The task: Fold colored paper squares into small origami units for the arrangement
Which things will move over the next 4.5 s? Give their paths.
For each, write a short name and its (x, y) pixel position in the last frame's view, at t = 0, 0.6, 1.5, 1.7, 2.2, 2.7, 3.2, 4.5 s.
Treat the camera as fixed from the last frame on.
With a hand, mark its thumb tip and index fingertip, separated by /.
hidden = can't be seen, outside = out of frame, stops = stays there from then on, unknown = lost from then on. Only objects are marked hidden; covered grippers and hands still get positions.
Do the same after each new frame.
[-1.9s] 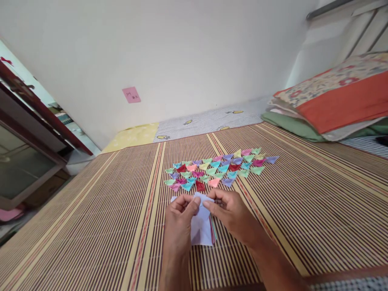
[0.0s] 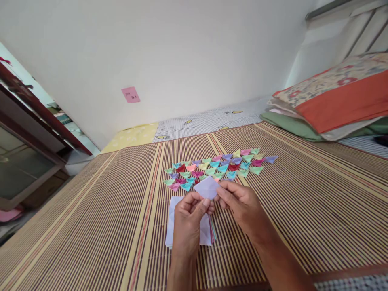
lavender origami paper: (207, 189) (210, 189) (203, 188) (203, 189) (204, 191) (207, 198) (204, 196) (201, 196)
left hand: (211, 198)/(205, 204) (217, 197)/(214, 207) (201, 194)/(199, 192) (199, 193)/(197, 191) (200, 192)/(195, 190) (212, 197)/(207, 193) (204, 193)/(203, 204) (198, 192)/(196, 202)
right hand: (215, 187)/(218, 202) (209, 191)/(208, 193) (213, 190)/(210, 195) (211, 191)/(211, 197) (211, 191)/(214, 201) (213, 189)/(210, 197) (210, 193)/(209, 201) (203, 205)/(211, 216)

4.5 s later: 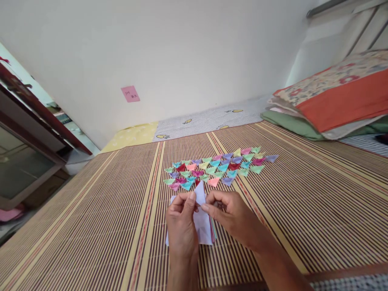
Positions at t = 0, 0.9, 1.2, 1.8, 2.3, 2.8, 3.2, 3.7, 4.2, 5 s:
lavender origami paper: (200, 196) (203, 196) (206, 199) (200, 196) (206, 201) (227, 244) hidden hidden hidden hidden
left hand: (197, 192)/(195, 202) (203, 194)/(202, 196) (203, 191)/(209, 203) (206, 194)/(205, 195) (215, 203)/(205, 182) (238, 247)/(228, 237) unknown
right hand: (202, 205)/(210, 215) (210, 195)/(207, 200) (213, 194)/(200, 197) (210, 191)/(205, 192) (209, 192)/(209, 200) (226, 226)/(231, 247) unknown

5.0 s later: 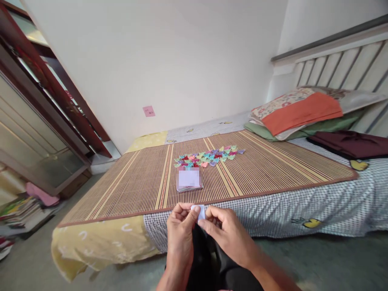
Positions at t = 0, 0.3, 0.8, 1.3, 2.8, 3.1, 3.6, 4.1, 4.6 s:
lavender origami paper: (199, 212) (200, 207) (201, 188) (201, 188) (202, 189) (203, 192) (203, 192) (203, 188) (204, 188)
left hand: (200, 206)/(194, 210) (196, 201)/(193, 207) (200, 180)/(196, 189) (201, 182)/(198, 187) (206, 186)/(202, 194) (208, 189)/(205, 199) (203, 187)/(201, 198) (200, 186)/(200, 194) (200, 190)/(199, 185)
right hand: (198, 216)/(212, 230) (200, 209)/(209, 225) (201, 187)/(211, 200) (204, 186)/(203, 187) (208, 187)/(207, 188) (205, 186)/(206, 196) (204, 189)/(210, 200) (203, 191)/(205, 194) (211, 188)/(207, 194)

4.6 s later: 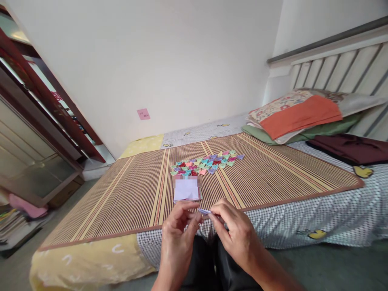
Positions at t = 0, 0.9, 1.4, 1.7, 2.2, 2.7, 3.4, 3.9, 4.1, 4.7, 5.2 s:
lavender origami paper: (205, 212) (202, 211) (201, 209) (201, 211) (201, 211) (205, 210) (207, 213) (210, 214) (211, 214) (211, 217) (211, 221)
left hand: (201, 215)/(199, 208) (202, 217)/(200, 220) (198, 214)/(198, 218) (200, 214)/(198, 221) (200, 213)/(199, 220) (203, 210)/(206, 217) (209, 214)/(209, 221) (208, 214)/(213, 220) (213, 218)/(214, 224) (209, 217)/(209, 230) (210, 221)/(209, 234)
right hand: (213, 212)/(209, 219) (212, 214)/(209, 221) (206, 212)/(207, 216) (206, 211)/(208, 218) (204, 211)/(208, 216) (207, 209)/(213, 213) (208, 211)/(213, 223) (214, 215)/(217, 231) (215, 215)/(219, 230) (215, 219)/(220, 237) (215, 223)/(219, 242)

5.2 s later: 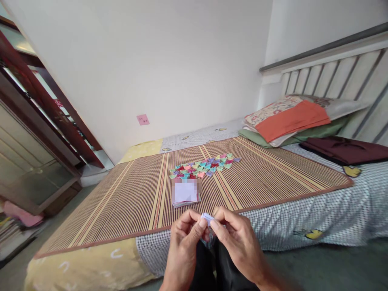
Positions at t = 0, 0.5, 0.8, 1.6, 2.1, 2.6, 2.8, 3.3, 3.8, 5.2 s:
lavender origami paper: (207, 218) (210, 222) (208, 221) (212, 220) (207, 223) (208, 229) (208, 229) (207, 227) (209, 225) (207, 223)
left hand: (206, 217)/(206, 231) (207, 215)/(204, 225) (205, 217)/(205, 222) (208, 217)/(211, 225) (203, 219)/(200, 217) (207, 223)/(209, 232) (207, 223)/(209, 232) (204, 222)/(206, 227) (204, 222)/(209, 226) (198, 214)/(204, 216)
right hand: (210, 219)/(214, 237) (210, 220)/(216, 234) (207, 223)/(211, 230) (216, 218)/(213, 219) (217, 218)/(211, 223) (211, 220)/(209, 228) (212, 217)/(213, 230) (217, 215)/(218, 225) (215, 218)/(211, 223) (217, 217)/(214, 227)

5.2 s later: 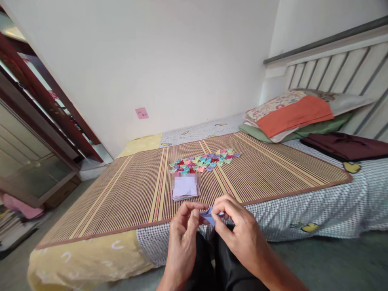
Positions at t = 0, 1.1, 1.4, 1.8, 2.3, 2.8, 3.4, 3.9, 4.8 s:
left hand: (199, 208)/(205, 209) (203, 211)/(202, 209) (202, 214)/(202, 220) (211, 225)/(214, 226) (213, 216)/(217, 222) (212, 216)/(216, 221) (210, 215)/(218, 220) (211, 218)/(215, 222) (208, 214)/(215, 219)
right hand: (218, 211)/(216, 221) (215, 216)/(212, 225) (215, 219)/(212, 229) (217, 216)/(215, 224) (223, 215)/(219, 219) (222, 215)/(218, 221) (222, 214)/(220, 219) (219, 215)/(217, 220) (221, 209)/(218, 213)

